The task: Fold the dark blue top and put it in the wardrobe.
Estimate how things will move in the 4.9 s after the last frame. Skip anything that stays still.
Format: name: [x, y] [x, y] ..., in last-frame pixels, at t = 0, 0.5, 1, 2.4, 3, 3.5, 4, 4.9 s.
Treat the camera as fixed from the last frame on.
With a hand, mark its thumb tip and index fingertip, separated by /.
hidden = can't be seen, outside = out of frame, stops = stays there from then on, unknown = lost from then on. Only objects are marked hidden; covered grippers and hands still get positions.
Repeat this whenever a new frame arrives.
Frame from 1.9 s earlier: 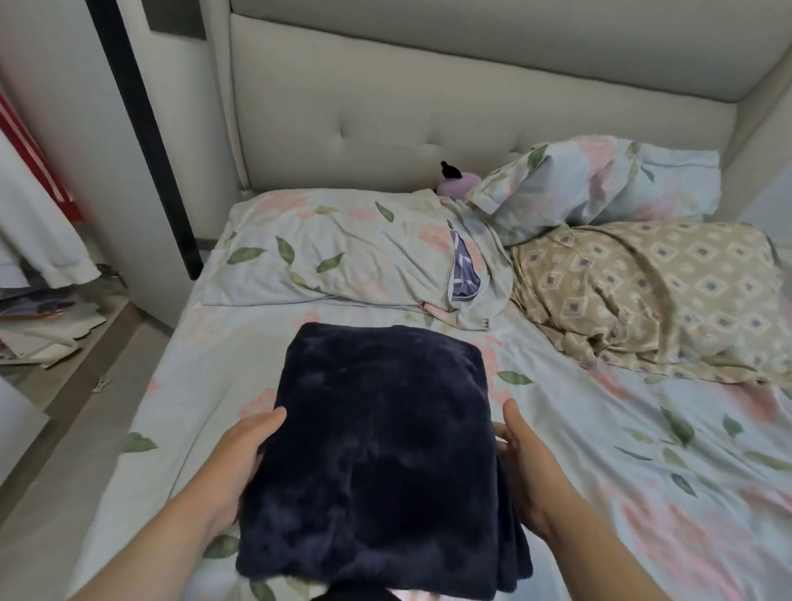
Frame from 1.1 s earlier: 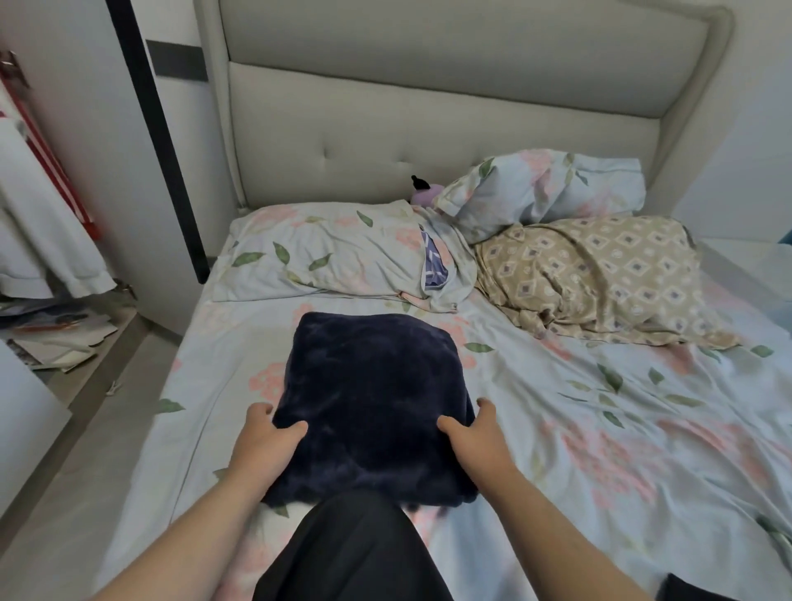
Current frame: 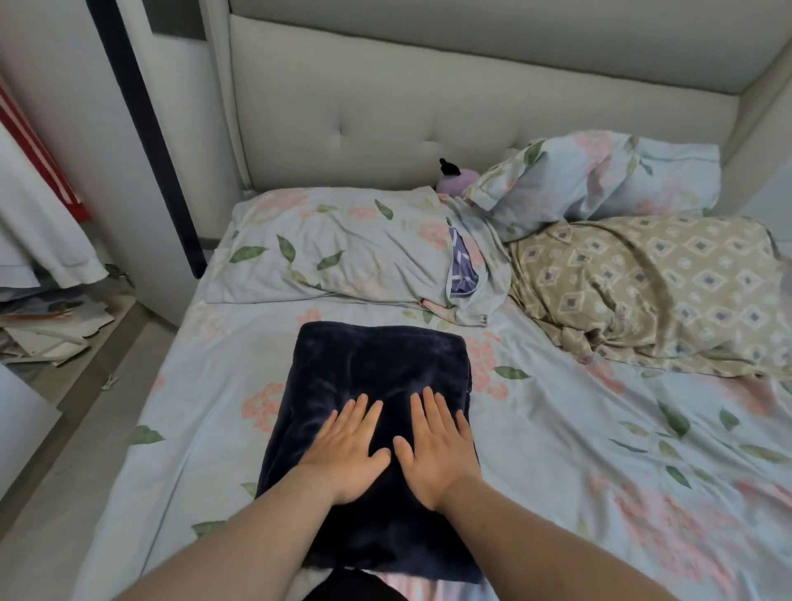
dark blue velvet top: [375, 440] [374, 462] [299, 442] [226, 498] [176, 492] [193, 452] [167, 397] outside
left hand: [383, 445]/[376, 396] [295, 530]/[250, 490] [259, 469]/[283, 478] [148, 527]/[169, 500] [74, 508]/[102, 472] [100, 450]/[129, 429] [56, 418]/[88, 389] unknown
right hand: [402, 432]/[419, 390] [448, 516]/[455, 516] [296, 507]/[291, 523] [279, 486]/[282, 494] [246, 480]/[252, 483] [262, 438]/[300, 422] [234, 381]/[251, 388] outside

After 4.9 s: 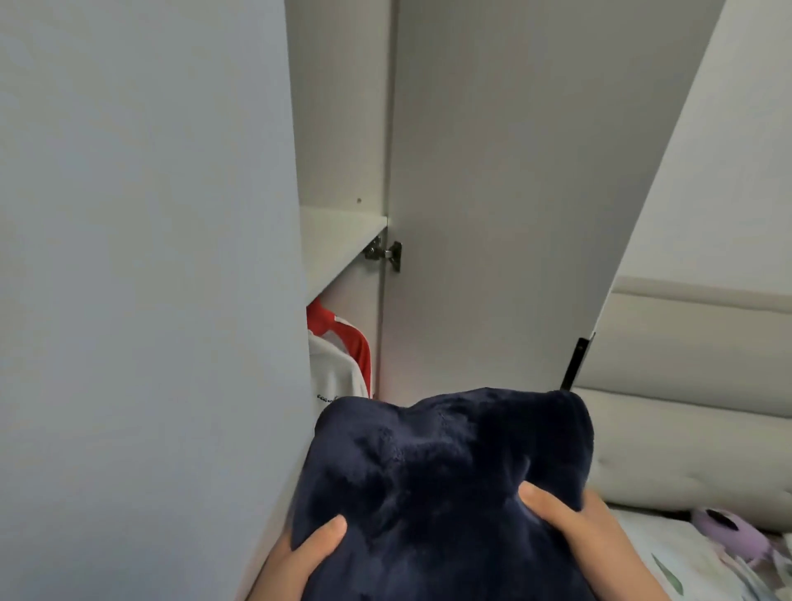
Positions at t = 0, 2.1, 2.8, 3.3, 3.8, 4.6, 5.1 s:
dark blue velvet top: [439, 508] [343, 141] [344, 151] [327, 164] [286, 166] [213, 161] [192, 153]
left hand: [355, 518]/[368, 467] [364, 156]/[341, 148] [349, 162]/[292, 118] [332, 192]/[274, 178] [270, 171]/[220, 165] [203, 166]/[139, 158] [178, 168]/[134, 184]
right hand: [506, 494]/[518, 475] [368, 201]/[346, 152] [317, 141]/[288, 131] [320, 178]/[311, 154] [284, 173]/[275, 155] [213, 168]/[218, 156] [194, 168]/[196, 156]

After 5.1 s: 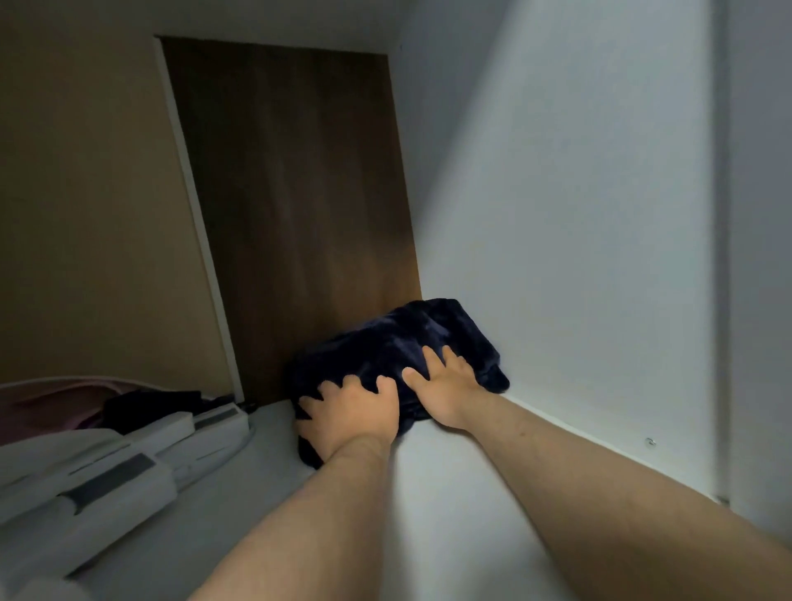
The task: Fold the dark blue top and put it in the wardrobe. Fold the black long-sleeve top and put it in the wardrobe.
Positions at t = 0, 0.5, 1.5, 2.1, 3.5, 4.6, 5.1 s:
dark blue velvet top: [396, 359] [395, 356] [386, 365] [361, 387] hidden hidden hidden
left hand: [376, 379]/[348, 389] [387, 358]/[366, 348] [391, 367]/[350, 358] [515, 419]/[477, 388] unknown
right hand: [405, 370]/[426, 346] [428, 325]/[435, 337] [413, 344]/[418, 344] [560, 423]/[556, 378] unknown

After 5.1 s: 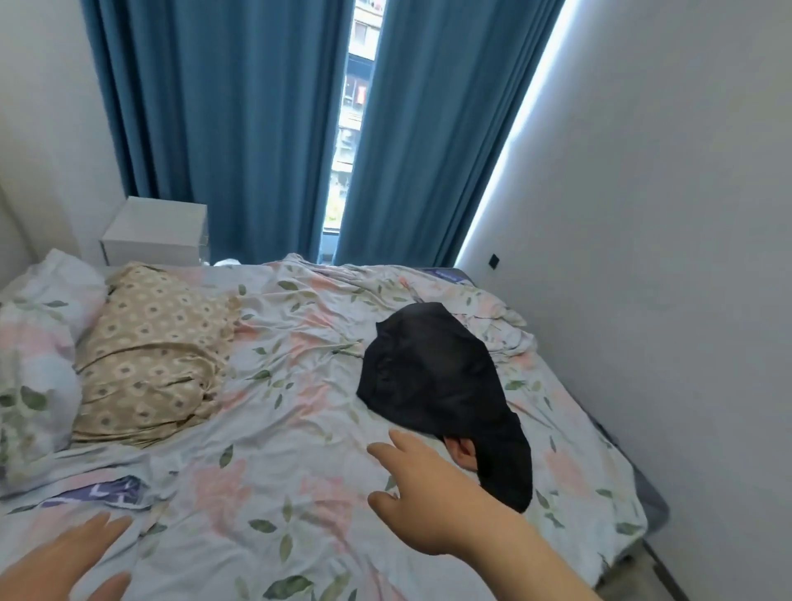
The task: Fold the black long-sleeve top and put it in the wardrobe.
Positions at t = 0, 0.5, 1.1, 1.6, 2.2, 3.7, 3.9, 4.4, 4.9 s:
black long-sleeve top with teddy bear print: [433, 378] [433, 378] [433, 378] [433, 378] [436, 381] [443, 333] [430, 315] [372, 314] [331, 311]
right hand: [369, 486]/[367, 435] [501, 483]/[494, 437] [584, 438]/[574, 418] [548, 466]/[543, 456] [530, 452]/[525, 451] [539, 309]/[548, 296] [544, 299]/[557, 301] [552, 299]/[548, 266] [552, 241]/[553, 257]

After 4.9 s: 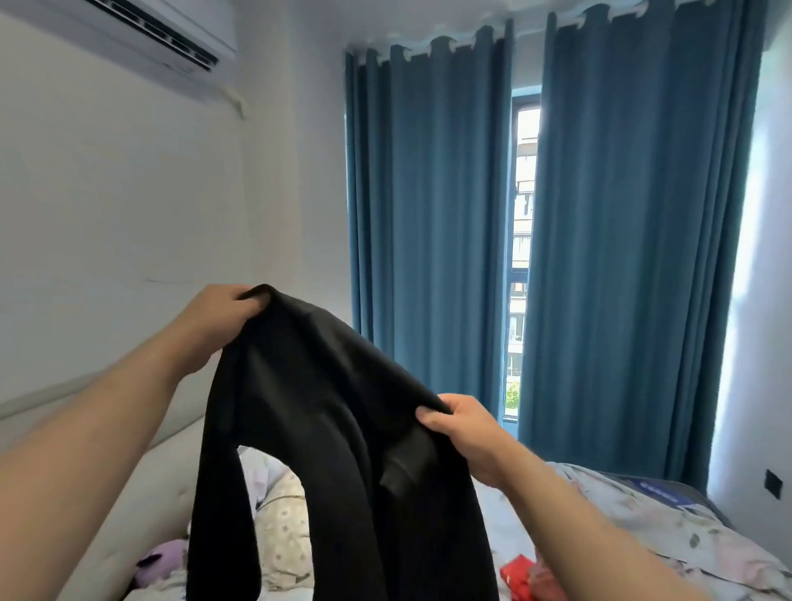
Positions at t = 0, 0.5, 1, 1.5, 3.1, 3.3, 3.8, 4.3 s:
black long-sleeve top with teddy bear print: [365, 477] [384, 438] [403, 446] [360, 468] [402, 419] [390, 423] [316, 418] [270, 401]
left hand: [270, 295]/[279, 308] [279, 321]/[271, 303] [347, 401]/[354, 420] [355, 298]/[367, 302] [343, 451]/[333, 416] [311, 442]/[324, 444] [161, 267]/[168, 274] [122, 201]/[91, 197]
right hand: [414, 414]/[411, 427] [415, 299]/[396, 303] [451, 287]/[440, 281] [416, 293]/[397, 309] [390, 233]/[372, 236] [418, 228]/[399, 239] [428, 220]/[427, 259] [421, 210]/[421, 234]

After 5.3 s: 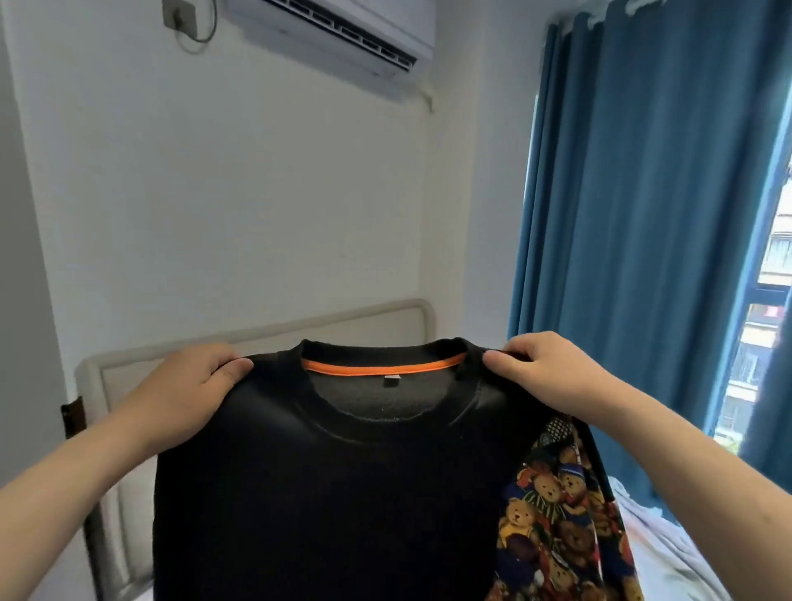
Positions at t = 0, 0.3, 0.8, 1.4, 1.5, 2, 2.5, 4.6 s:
black long-sleeve top with teddy bear print: [371, 533] [342, 596] outside outside outside outside outside outside
left hand: [244, 359]/[239, 389] [263, 517]/[252, 531] outside [265, 558]/[255, 569] [267, 561]/[256, 571] [269, 556]/[256, 570] [271, 552]/[257, 564] outside
right hand: [481, 353]/[498, 382] [418, 488]/[435, 500] outside [347, 542]/[358, 545] [344, 546]/[354, 552] [346, 548]/[353, 554] [344, 544]/[352, 550] outside

